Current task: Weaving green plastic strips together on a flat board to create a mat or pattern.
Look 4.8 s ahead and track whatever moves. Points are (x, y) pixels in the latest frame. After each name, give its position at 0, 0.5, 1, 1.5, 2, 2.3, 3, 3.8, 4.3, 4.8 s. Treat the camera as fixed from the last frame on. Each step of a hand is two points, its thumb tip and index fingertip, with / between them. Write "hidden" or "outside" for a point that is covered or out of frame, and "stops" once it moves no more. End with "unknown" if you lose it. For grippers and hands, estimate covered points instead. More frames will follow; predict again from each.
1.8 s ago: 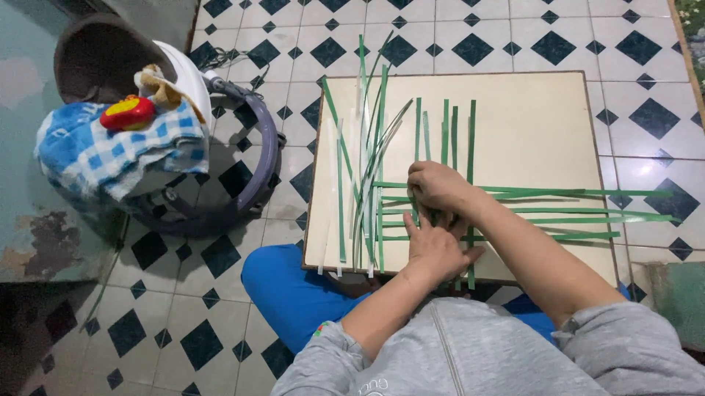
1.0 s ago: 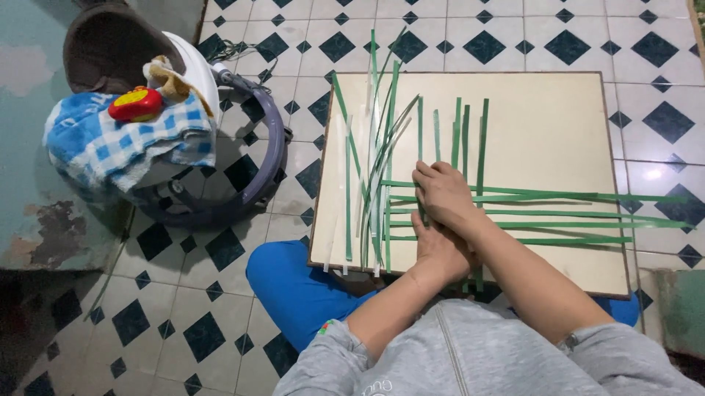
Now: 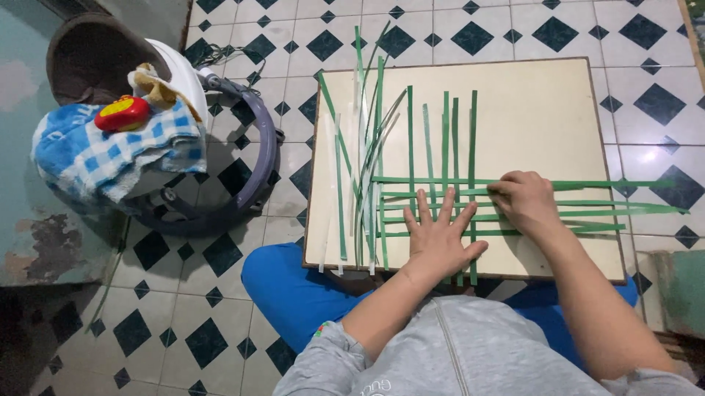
long green plastic strip: (523, 184) (526, 183) (525, 185) (531, 200) (533, 196) (530, 195) (522, 185) stops
left hand: (487, 244)/(472, 205) (486, 245)/(465, 207) (487, 242)/(458, 206) (482, 246)/(468, 209) (483, 244)/(469, 210) (480, 244)/(472, 206) (483, 245)/(471, 210) (487, 243)/(472, 207) (484, 244)/(468, 207) (486, 247)/(465, 209)
right hand: (495, 196)/(492, 189) (433, 187)/(431, 174) (429, 193)/(424, 179) (472, 188)/(463, 178) (454, 180)/(448, 178) (454, 188)/(439, 179) (450, 192)/(434, 193) (474, 203)/(467, 193) (455, 203)/(446, 194) (454, 200)/(437, 191)

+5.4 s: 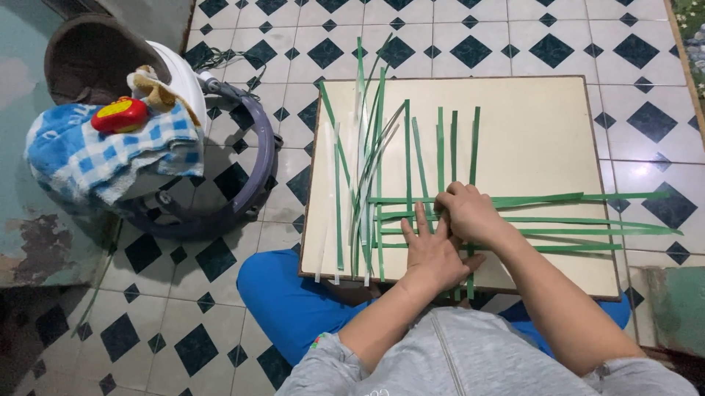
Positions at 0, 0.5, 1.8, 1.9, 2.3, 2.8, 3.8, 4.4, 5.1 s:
right hand: (455, 213)/(438, 210) (488, 214)/(484, 206) (431, 210)/(428, 196) (433, 210)/(429, 196) (433, 217)/(428, 201) (459, 166)/(450, 159) (407, 208)/(405, 197) (479, 187)/(489, 181) (460, 192)/(467, 183)

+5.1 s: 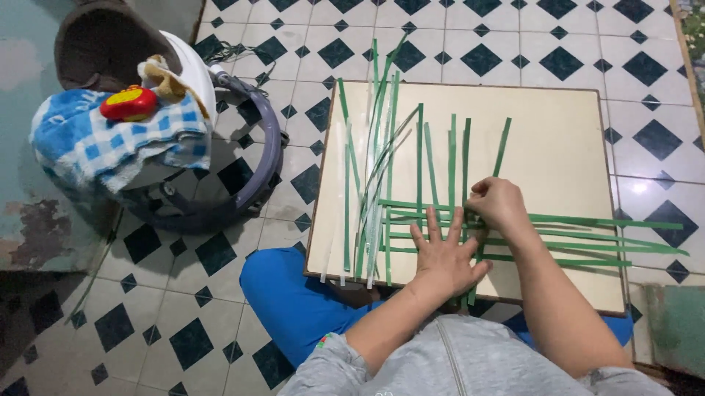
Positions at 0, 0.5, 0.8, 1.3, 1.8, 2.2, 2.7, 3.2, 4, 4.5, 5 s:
left hand: (489, 263)/(477, 241) (493, 261)/(484, 230) (486, 262)/(482, 229) (483, 262)/(482, 229) (489, 261)/(484, 224) (482, 263)/(483, 231) (485, 263)/(485, 229) (488, 261)/(482, 232) (477, 268)/(470, 235) stops
right hand: (469, 200)/(477, 191) (500, 208)/(493, 196) (496, 209)/(492, 198) (493, 210)/(489, 198) (432, 184)/(433, 186) (437, 185)/(438, 182) (433, 190)/(427, 189) (432, 199)/(423, 193) (395, 185)/(391, 184) (384, 182)/(383, 181) (343, 207)/(349, 208)

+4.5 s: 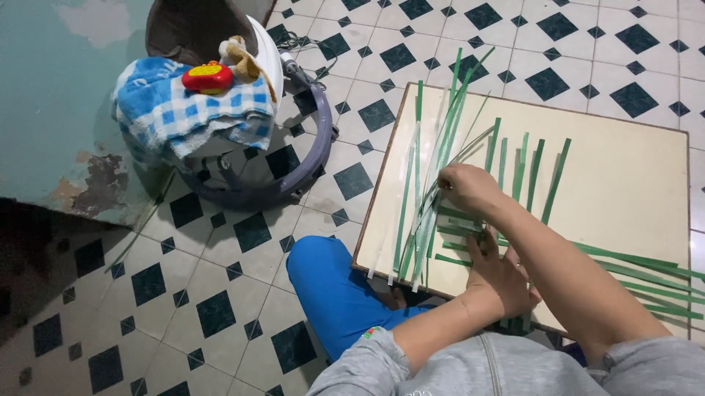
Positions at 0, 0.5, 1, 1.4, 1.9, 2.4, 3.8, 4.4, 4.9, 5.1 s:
short green plastic strip: (404, 206) (404, 207) (410, 211) (408, 212) (414, 212) (620, 171) (602, 206) (589, 220) (561, 228) (568, 239)
right hand: (443, 190)/(441, 190) (397, 208)/(402, 210) (399, 211)/(406, 212) (397, 214)/(402, 214) (395, 210)/(403, 212) (613, 177)/(603, 169) (574, 192)/(568, 183) (550, 200)/(547, 192) (525, 182)/(522, 166) (553, 193)/(556, 181)

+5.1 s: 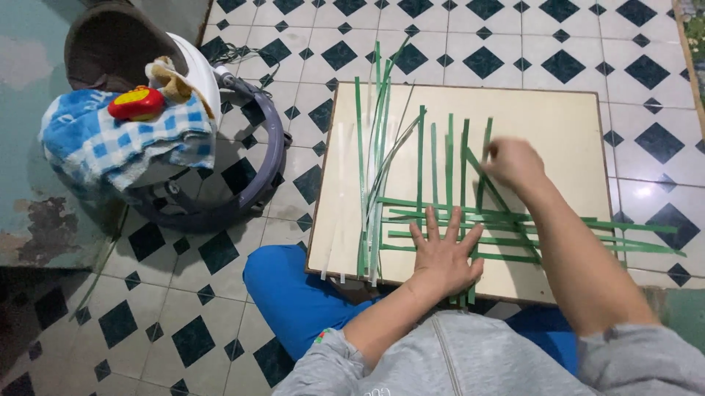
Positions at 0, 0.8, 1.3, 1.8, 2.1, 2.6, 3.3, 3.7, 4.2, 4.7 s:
short green plastic strip: (503, 206) (519, 165) (503, 178) (501, 192) (502, 192) (490, 180) (499, 149) (494, 153) (495, 165) (466, 176)
right hand: (485, 165)/(487, 153) (489, 152)/(489, 149) (473, 187)/(467, 183) (452, 188)/(441, 185) (448, 182)/(442, 179) (448, 144)/(445, 143) (444, 154)/(444, 137) (434, 164)/(430, 155) (431, 173)/(435, 175) (409, 179)/(413, 177)

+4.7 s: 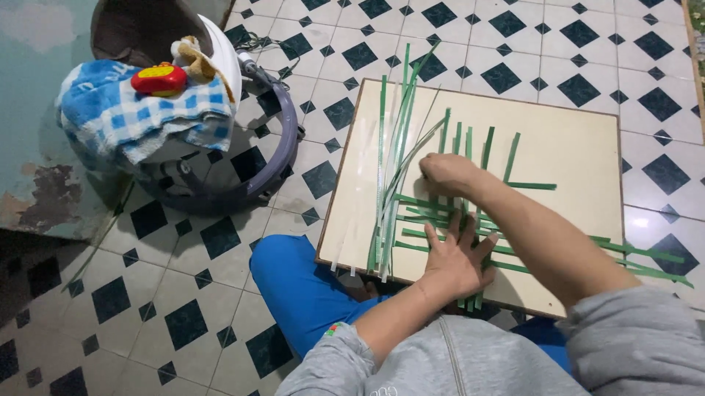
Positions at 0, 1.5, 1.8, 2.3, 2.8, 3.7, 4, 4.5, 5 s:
short green plastic strip: (487, 183) (481, 210) stops
left hand: (494, 268)/(495, 238) (496, 268)/(490, 234) (496, 269)/(496, 238) (495, 267)/(493, 237) (494, 263)/(491, 234) (504, 272)/(492, 234) (509, 276)/(492, 234) (496, 276)/(494, 240) (504, 274)/(498, 240)
right hand: (428, 181)/(431, 179) (465, 215)/(458, 204) (518, 199)/(509, 184) (494, 269)/(480, 206) (504, 256)/(507, 199) (501, 272)/(500, 204) (493, 277)/(494, 205) (486, 272)/(479, 204) (493, 273)/(490, 201)

